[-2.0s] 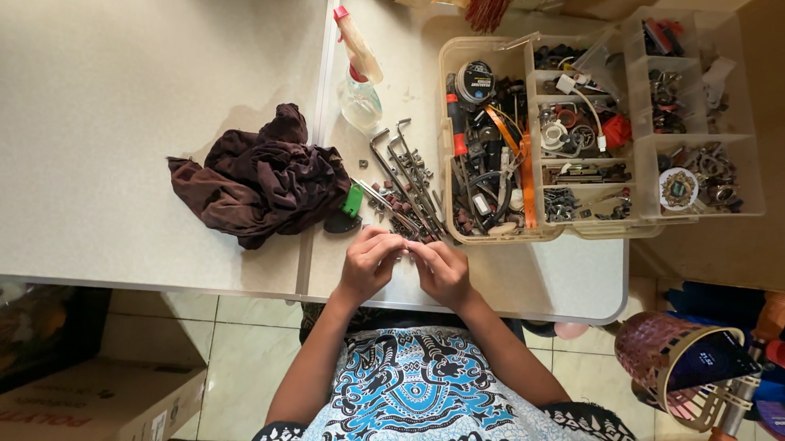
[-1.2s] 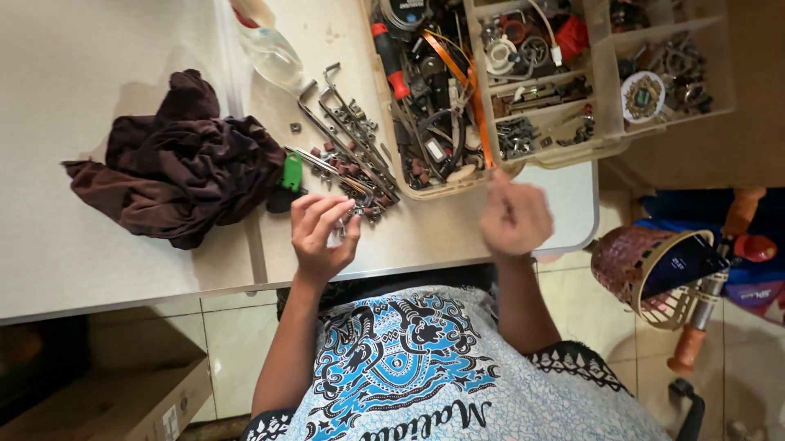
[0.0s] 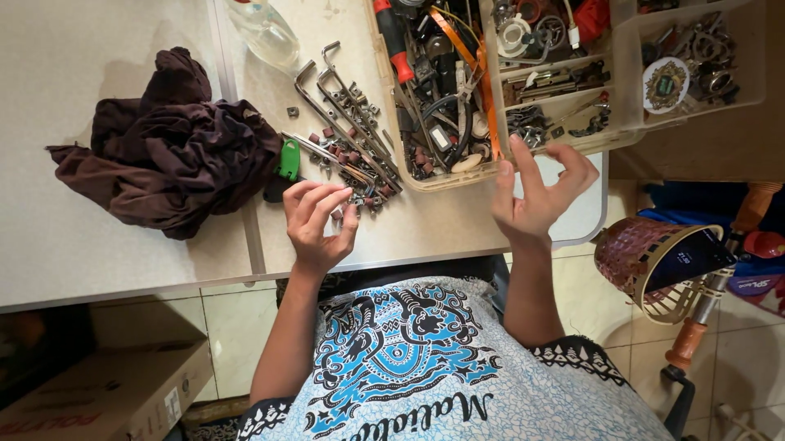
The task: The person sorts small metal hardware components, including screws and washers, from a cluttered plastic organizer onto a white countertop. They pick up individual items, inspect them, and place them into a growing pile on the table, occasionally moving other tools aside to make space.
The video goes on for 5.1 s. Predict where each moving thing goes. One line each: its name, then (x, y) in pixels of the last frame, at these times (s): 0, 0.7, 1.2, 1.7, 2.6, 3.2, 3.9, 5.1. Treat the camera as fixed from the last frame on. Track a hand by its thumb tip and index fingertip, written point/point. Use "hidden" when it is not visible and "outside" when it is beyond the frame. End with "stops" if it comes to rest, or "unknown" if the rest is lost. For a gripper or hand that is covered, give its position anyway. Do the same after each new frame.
small metal nut: hidden hidden (428, 182) (426, 185) (530, 145) hidden hidden hidden
left hand: (350, 204)/(347, 190) (341, 210)/(331, 201) (342, 198)/(341, 188) (345, 199)/(343, 192) (342, 196)/(343, 182) (342, 194)/(342, 181) (345, 199)/(333, 174) (341, 200)/(335, 182)
right hand: (507, 164)/(514, 141) (450, 207)/(448, 194) (432, 191)/(435, 182) (426, 190)/(430, 191) (527, 156)/(537, 145) (505, 162)/(522, 140) (428, 200)/(433, 190) (392, 214)/(373, 204)

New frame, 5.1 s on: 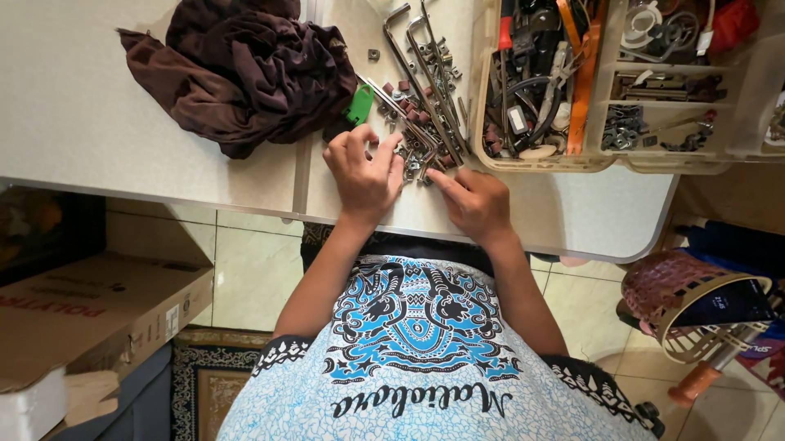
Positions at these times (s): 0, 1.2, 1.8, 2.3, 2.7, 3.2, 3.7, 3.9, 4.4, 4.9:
small dark metal fastener: (426, 179) (454, 183) (496, 183) (615, 151) (614, 141) hidden hidden hidden hidden hidden
left hand: (396, 157)/(396, 136) (397, 157)/(401, 140) (405, 159)/(412, 141) (404, 161)/(415, 143) (404, 161)/(415, 143) (402, 157)/(414, 142) (403, 159)/(412, 141) (403, 159)/(412, 142) (401, 157)/(412, 140) (394, 154)/(400, 135)
right hand: (441, 186)/(428, 170) (462, 182)/(458, 175) (501, 190)/(506, 182) (606, 160)/(627, 150) (604, 149)/(623, 138) (586, 148)/(615, 128) (578, 143)/(615, 117) (581, 142)/(611, 120) (582, 145)/(612, 130) (543, 185)/(566, 183)

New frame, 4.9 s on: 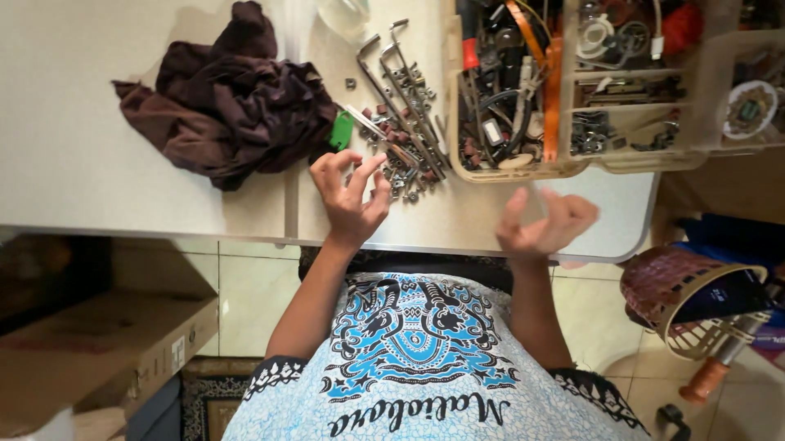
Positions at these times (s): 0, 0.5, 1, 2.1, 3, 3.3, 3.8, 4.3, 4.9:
thin dark screw: hidden hidden hidden hidden (411, 192) (412, 198) (434, 201) (592, 148) hidden
left hand: (378, 176)/(381, 158) (392, 195)/(378, 167) (380, 193)/(376, 178) (383, 205)/(380, 195) (373, 198)/(369, 184) (396, 204)/(395, 192) (425, 202)/(429, 185) (392, 174)/(396, 155) (411, 201)/(405, 175)
right hand: (524, 193)/(544, 189) (417, 205)/(414, 187) (423, 202)/(410, 190) (424, 197)/(418, 184) (422, 203)/(415, 190) (418, 202)/(419, 194) (441, 203)/(441, 193) (594, 153)/(606, 146) (574, 154)/(580, 135)

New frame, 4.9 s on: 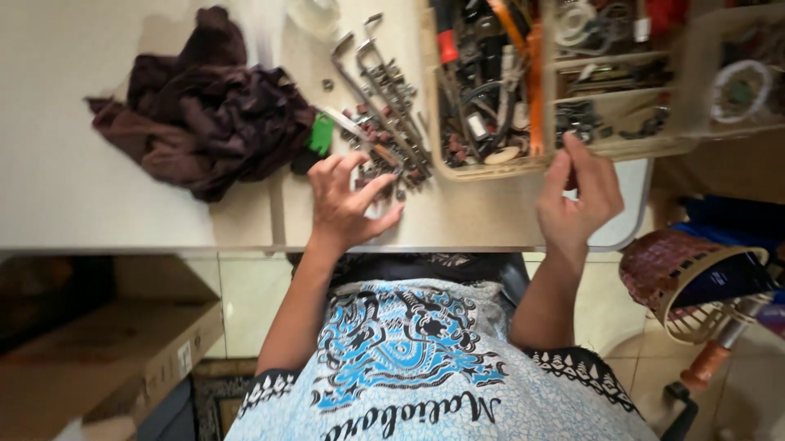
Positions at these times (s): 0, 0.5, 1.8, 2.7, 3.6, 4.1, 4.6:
left hand: (398, 204)/(390, 179) (392, 198)/(382, 183) (392, 203)/(397, 188) (391, 198)/(389, 185) (388, 202)/(389, 189) (384, 196)/(386, 183) (381, 193)/(382, 179)
right hand: (564, 152)/(570, 133) (466, 201)/(462, 185) (402, 205)/(402, 192) (402, 192)/(399, 184) (401, 194)/(399, 190) (401, 196)/(400, 187) (401, 191)/(400, 183)

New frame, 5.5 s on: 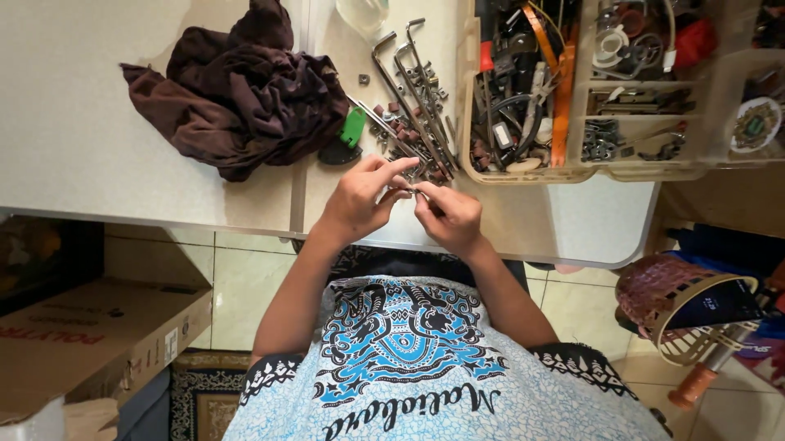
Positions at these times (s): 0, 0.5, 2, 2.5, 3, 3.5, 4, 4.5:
short metal bolt with nut: (412, 187) (459, 189) hidden hidden hidden hidden hidden hidden
tiny silver screw: hidden hidden hidden hidden (400, 185) (404, 185) (409, 182) (441, 186)
left hand: (404, 193)/(414, 157) (451, 189)/(453, 178) (372, 153)/(378, 140) (387, 177)/(382, 170) (388, 190)/(393, 169) (385, 181)/(389, 169) stops
right hand: (419, 194)/(418, 184) (466, 194)/(465, 183) (592, 177)/(598, 148) (495, 207)/(489, 185) (405, 195)/(402, 180) (408, 194)/(405, 185) (411, 197)/(414, 191) (441, 200)/(448, 192)

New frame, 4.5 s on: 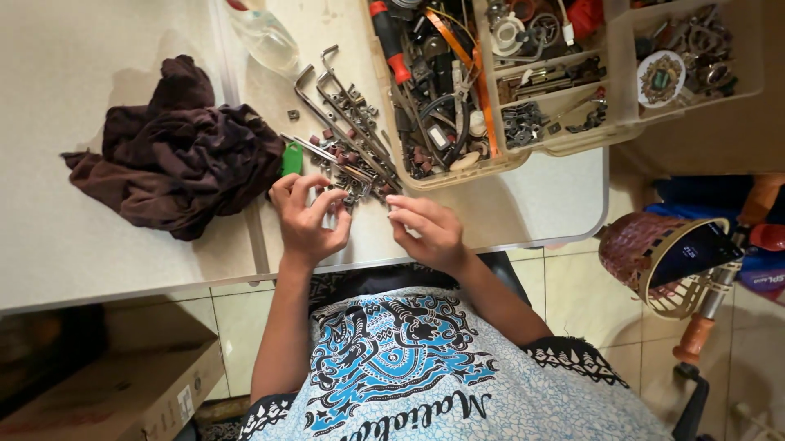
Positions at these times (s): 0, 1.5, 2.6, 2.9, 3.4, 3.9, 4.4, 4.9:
left hand: (340, 208)/(341, 197) (340, 209)/(340, 193) (333, 209)/(325, 182) (346, 209)/(337, 187) (365, 208)/(358, 197) (368, 208)/(364, 201) (363, 207)/(357, 198) (362, 207)/(355, 195)
right hand: (392, 218)/(394, 210) (503, 157)/(526, 123) (509, 174)/(526, 155) (437, 215)/(444, 216) (411, 211)/(422, 211) (409, 205)/(417, 194) (407, 203)/(408, 183) (418, 199)/(438, 211)

